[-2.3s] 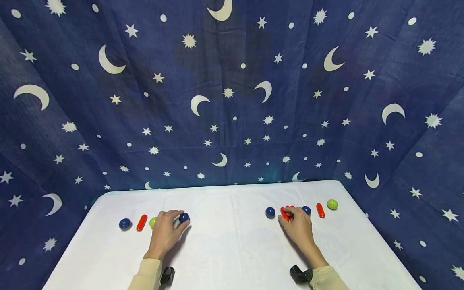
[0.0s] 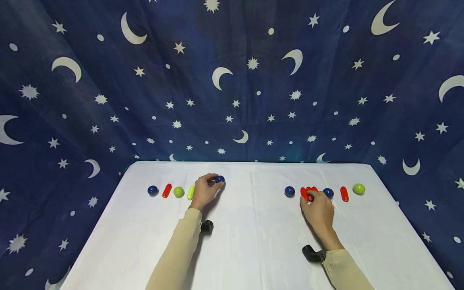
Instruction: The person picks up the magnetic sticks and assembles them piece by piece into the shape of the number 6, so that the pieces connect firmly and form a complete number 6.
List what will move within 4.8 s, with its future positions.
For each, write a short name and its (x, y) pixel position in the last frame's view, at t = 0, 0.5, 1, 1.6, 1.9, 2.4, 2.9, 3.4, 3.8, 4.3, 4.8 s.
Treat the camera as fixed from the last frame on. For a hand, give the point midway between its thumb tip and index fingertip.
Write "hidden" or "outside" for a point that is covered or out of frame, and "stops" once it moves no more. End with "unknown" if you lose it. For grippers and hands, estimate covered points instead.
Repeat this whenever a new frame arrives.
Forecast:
dark blue magnetic ball: (220, 180) (226, 174) (230, 174) stops
red magnetic stick: (304, 194) (304, 194) (304, 195) (304, 194) (295, 181) (257, 173) (246, 173) (243, 174) stops
left hand: (221, 179) (228, 174) (231, 174) stops
right hand: (309, 196) (307, 196) (307, 198) (309, 196) (298, 183) (259, 175) (248, 175) (244, 176) (243, 175) (247, 172) (266, 173)

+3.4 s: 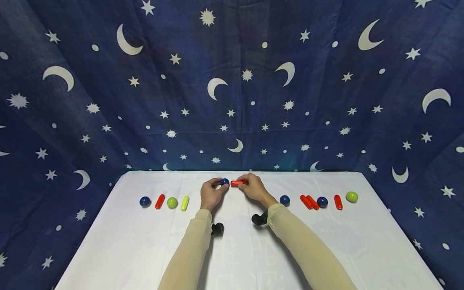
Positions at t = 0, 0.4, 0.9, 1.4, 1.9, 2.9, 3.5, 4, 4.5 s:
dark blue magnetic ball: (285, 201) (285, 201) (285, 201) (285, 201) (285, 201) (281, 197) (261, 183) (251, 182) (249, 182)
right hand: (239, 184) (238, 184) (242, 181) (261, 181) (283, 188) (283, 198) (262, 184) (252, 182) (250, 182)

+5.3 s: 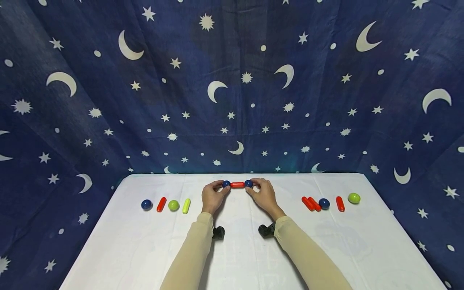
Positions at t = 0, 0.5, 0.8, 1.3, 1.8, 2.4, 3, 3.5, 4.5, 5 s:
lime green magnetic stick: (186, 206) (186, 206) (186, 206) (186, 206) (188, 204) (212, 194) (226, 192) stops
left hand: (227, 185) (219, 186) (204, 190) (189, 200) (189, 204) (213, 195) (228, 192) (229, 191) (227, 193) (200, 189)

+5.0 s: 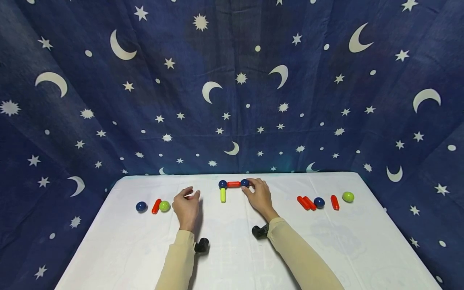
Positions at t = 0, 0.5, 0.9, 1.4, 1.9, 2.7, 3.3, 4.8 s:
lime green magnetic ball: (165, 206) (165, 206) (166, 205) (176, 202) (207, 201) (222, 204) stops
left hand: (196, 190) (165, 199) (165, 204) (176, 202) (208, 201) (224, 204) stops

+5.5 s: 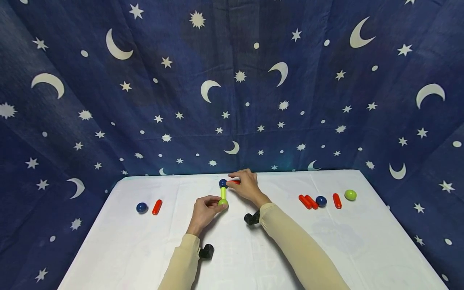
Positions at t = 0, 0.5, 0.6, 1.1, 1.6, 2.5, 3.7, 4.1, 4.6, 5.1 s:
red magnetic stick: (157, 207) (157, 207) (157, 207) (157, 207) (157, 207) (157, 207) (201, 207) (216, 217) (223, 219) (223, 217)
right hand: (228, 180) (225, 182) (225, 182) (240, 180) (245, 182) stops

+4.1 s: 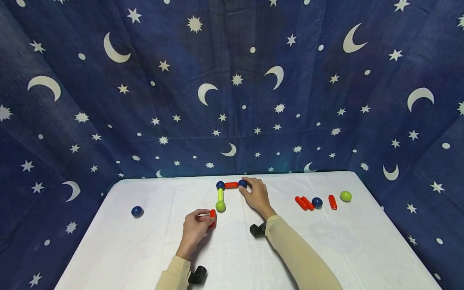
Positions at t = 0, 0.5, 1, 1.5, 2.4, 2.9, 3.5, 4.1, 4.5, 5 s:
dark blue magnetic ball: (137, 211) (137, 211) (137, 211) (137, 211) (137, 211) (137, 211) (136, 211) (164, 207) (200, 214) (215, 231)
left hand: (213, 217) (221, 219) (221, 217) (221, 217) (160, 203) (137, 206) (135, 211) (165, 207) (202, 216) (219, 233)

